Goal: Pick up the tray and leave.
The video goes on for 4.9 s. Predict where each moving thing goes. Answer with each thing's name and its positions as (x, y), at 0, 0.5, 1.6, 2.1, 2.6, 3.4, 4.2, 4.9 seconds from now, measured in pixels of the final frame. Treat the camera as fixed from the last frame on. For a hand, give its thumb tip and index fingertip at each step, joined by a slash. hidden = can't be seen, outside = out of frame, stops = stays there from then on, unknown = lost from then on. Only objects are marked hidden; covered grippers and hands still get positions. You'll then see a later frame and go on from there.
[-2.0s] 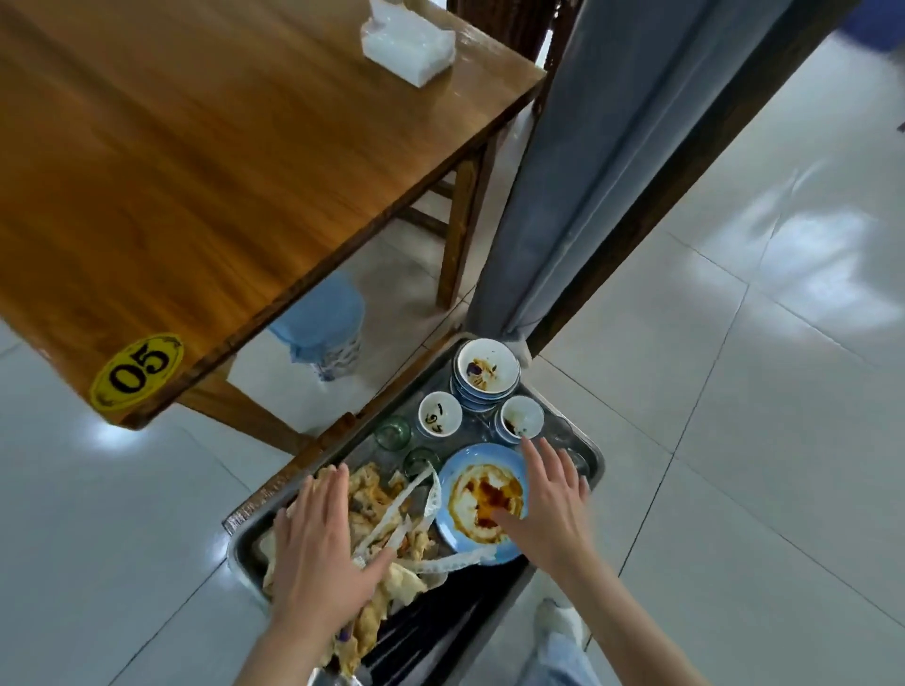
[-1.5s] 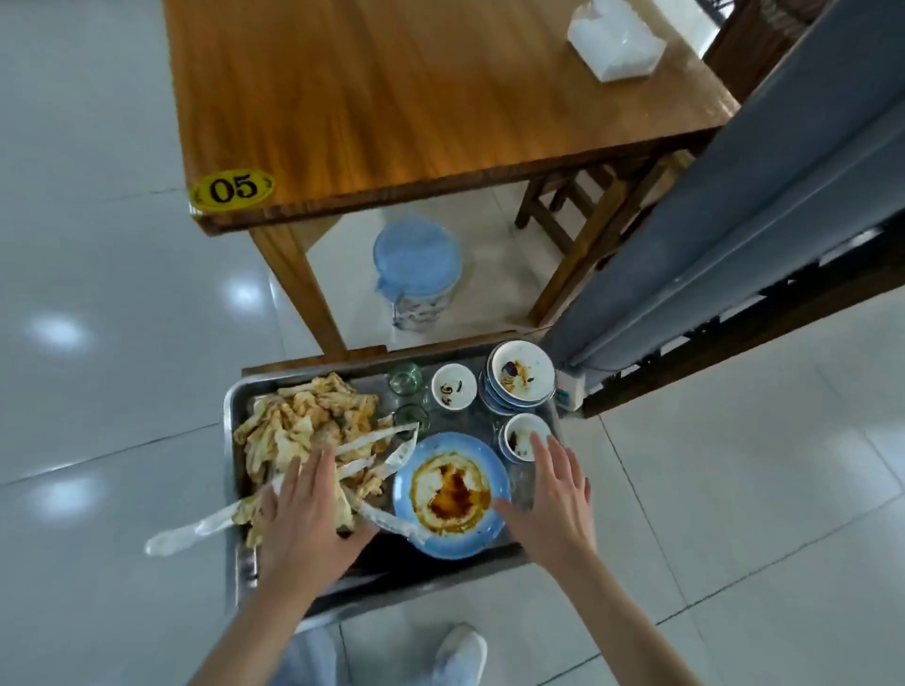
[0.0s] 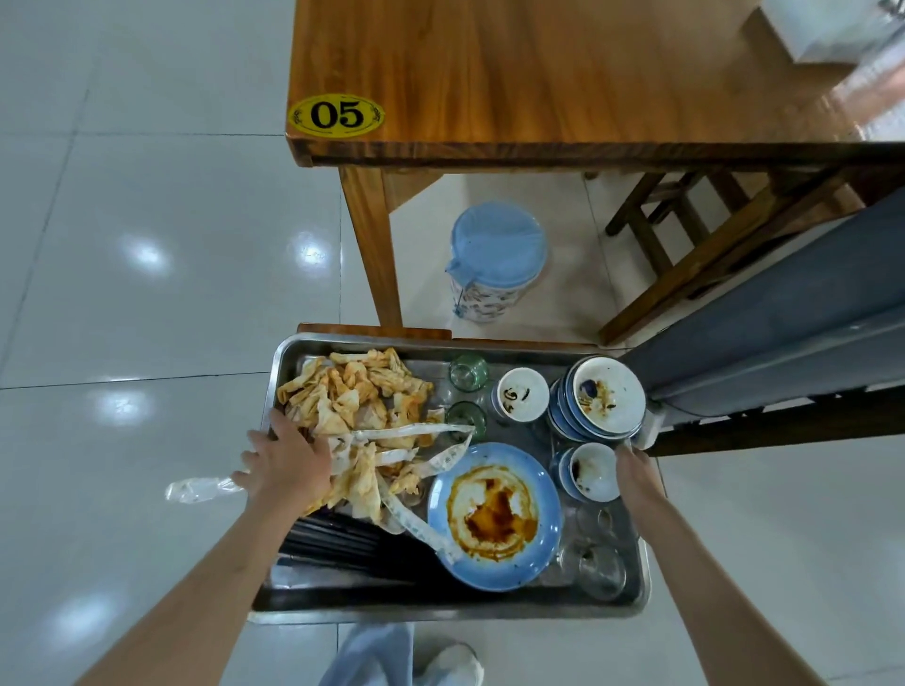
metal tray loaded with dirty dishes: (452, 474) (455, 476) (452, 474) (452, 475) (453, 474) (464, 475) (569, 566) outside
left hand: (321, 437)/(273, 414) (320, 443)/(268, 430) (270, 436)/(266, 420) (267, 439)/(265, 418) (268, 434)/(266, 415) (272, 425)/(272, 404) (295, 421)/(291, 402) (373, 450)/(385, 444)
right hand: (618, 446)/(622, 450) (624, 458)/(622, 464) (629, 461)/(626, 468) (623, 464)/(625, 471) (624, 468)/(629, 471) (640, 478)/(633, 480) (768, 551)/(762, 566) outside

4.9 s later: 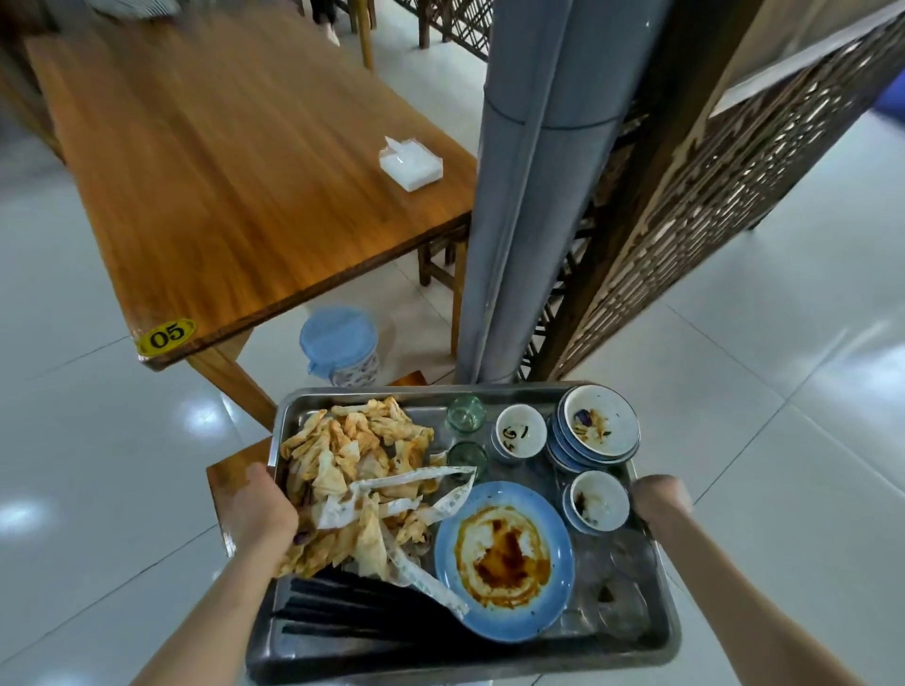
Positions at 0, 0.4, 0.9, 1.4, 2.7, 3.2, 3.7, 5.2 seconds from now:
metal tray loaded with dirty dishes: (460, 523) (514, 536) (615, 582) (774, 615) outside outside outside outside
left hand: (263, 487)/(270, 483) (326, 448)/(325, 437) (428, 419)/(431, 401) (593, 372)/(588, 360) outside outside outside outside
right hand: (638, 490)/(635, 499) (719, 548)/(714, 550) outside outside outside outside outside outside

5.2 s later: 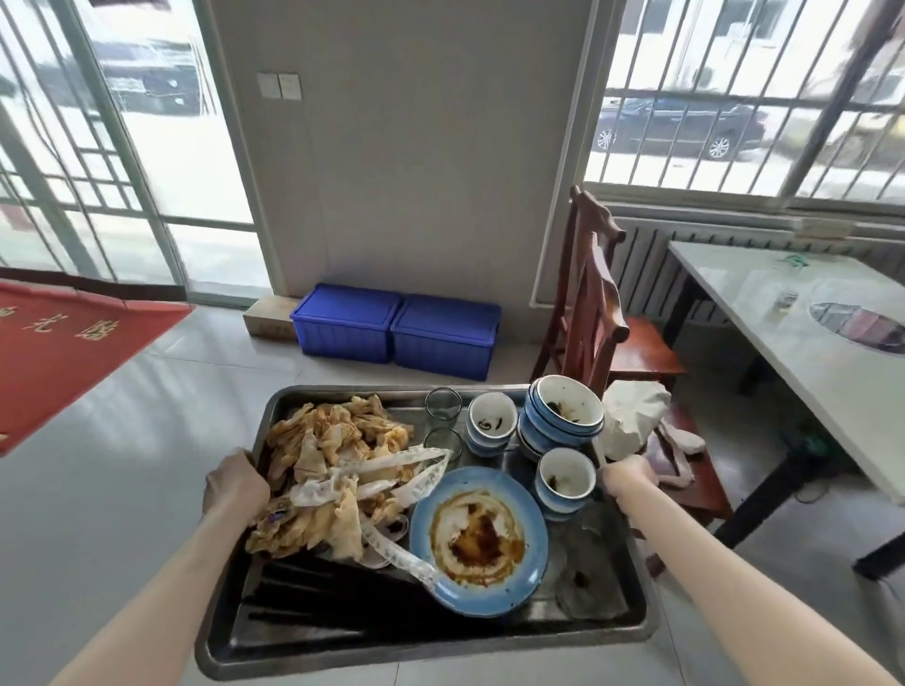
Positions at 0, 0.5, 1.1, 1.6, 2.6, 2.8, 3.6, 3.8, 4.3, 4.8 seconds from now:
metal tray loaded with dirty dishes: (428, 512) (416, 349) (404, 269) (412, 253) (435, 292) (439, 303) (444, 315) stops
left hand: (245, 486)/(245, 462) (298, 333)/(294, 324) (321, 258)/(320, 251) (344, 242)/(344, 241) (385, 278)/(386, 275) (391, 290)/(392, 285) (399, 301)/(400, 298) stops
right hand: (603, 469)/(615, 473) (529, 322)/(537, 327) (486, 256)/(494, 262) (480, 246)/(485, 250) (485, 291)/(490, 295) (487, 302)/(493, 305) (490, 315)/(492, 318) stops

